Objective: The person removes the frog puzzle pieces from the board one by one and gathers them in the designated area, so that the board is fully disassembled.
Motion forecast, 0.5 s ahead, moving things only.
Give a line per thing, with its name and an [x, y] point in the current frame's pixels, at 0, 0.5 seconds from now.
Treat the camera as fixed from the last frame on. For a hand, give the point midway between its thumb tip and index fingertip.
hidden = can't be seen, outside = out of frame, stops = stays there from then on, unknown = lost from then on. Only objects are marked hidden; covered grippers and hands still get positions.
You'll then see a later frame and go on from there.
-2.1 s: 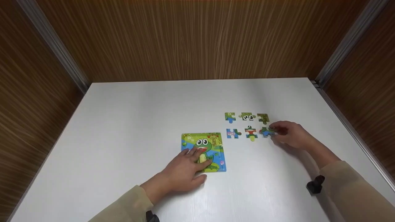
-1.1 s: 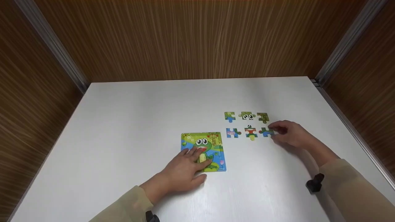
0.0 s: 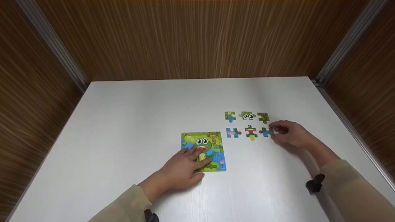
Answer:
left hand: [210, 164] [200, 155]

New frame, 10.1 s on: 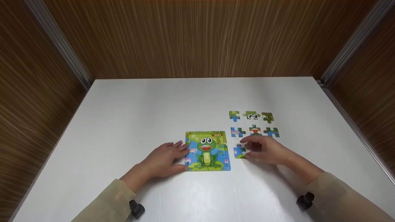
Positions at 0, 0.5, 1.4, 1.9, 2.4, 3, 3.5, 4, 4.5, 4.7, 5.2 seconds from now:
right hand: [246, 149] [234, 144] [216, 155] [216, 156] stops

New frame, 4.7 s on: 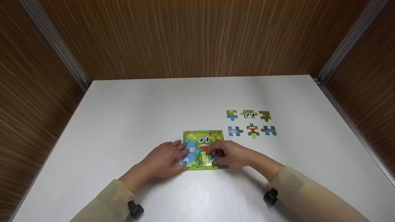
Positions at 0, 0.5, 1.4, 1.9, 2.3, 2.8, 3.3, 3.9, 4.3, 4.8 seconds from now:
puzzle piece with frog belly: [206, 160] [206, 160] [206, 159] [207, 157] [218, 148] [246, 145] [256, 147] [259, 150] stops
left hand: [191, 157] [196, 165] stops
right hand: [214, 157] [213, 157] [212, 157] [212, 155] [225, 148] [253, 145] [263, 147] [265, 150] [264, 151] [250, 144]

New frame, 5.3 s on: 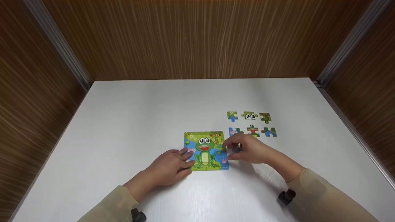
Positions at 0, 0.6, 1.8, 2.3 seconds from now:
right hand: [228, 152] [221, 157] [220, 161] [221, 157]

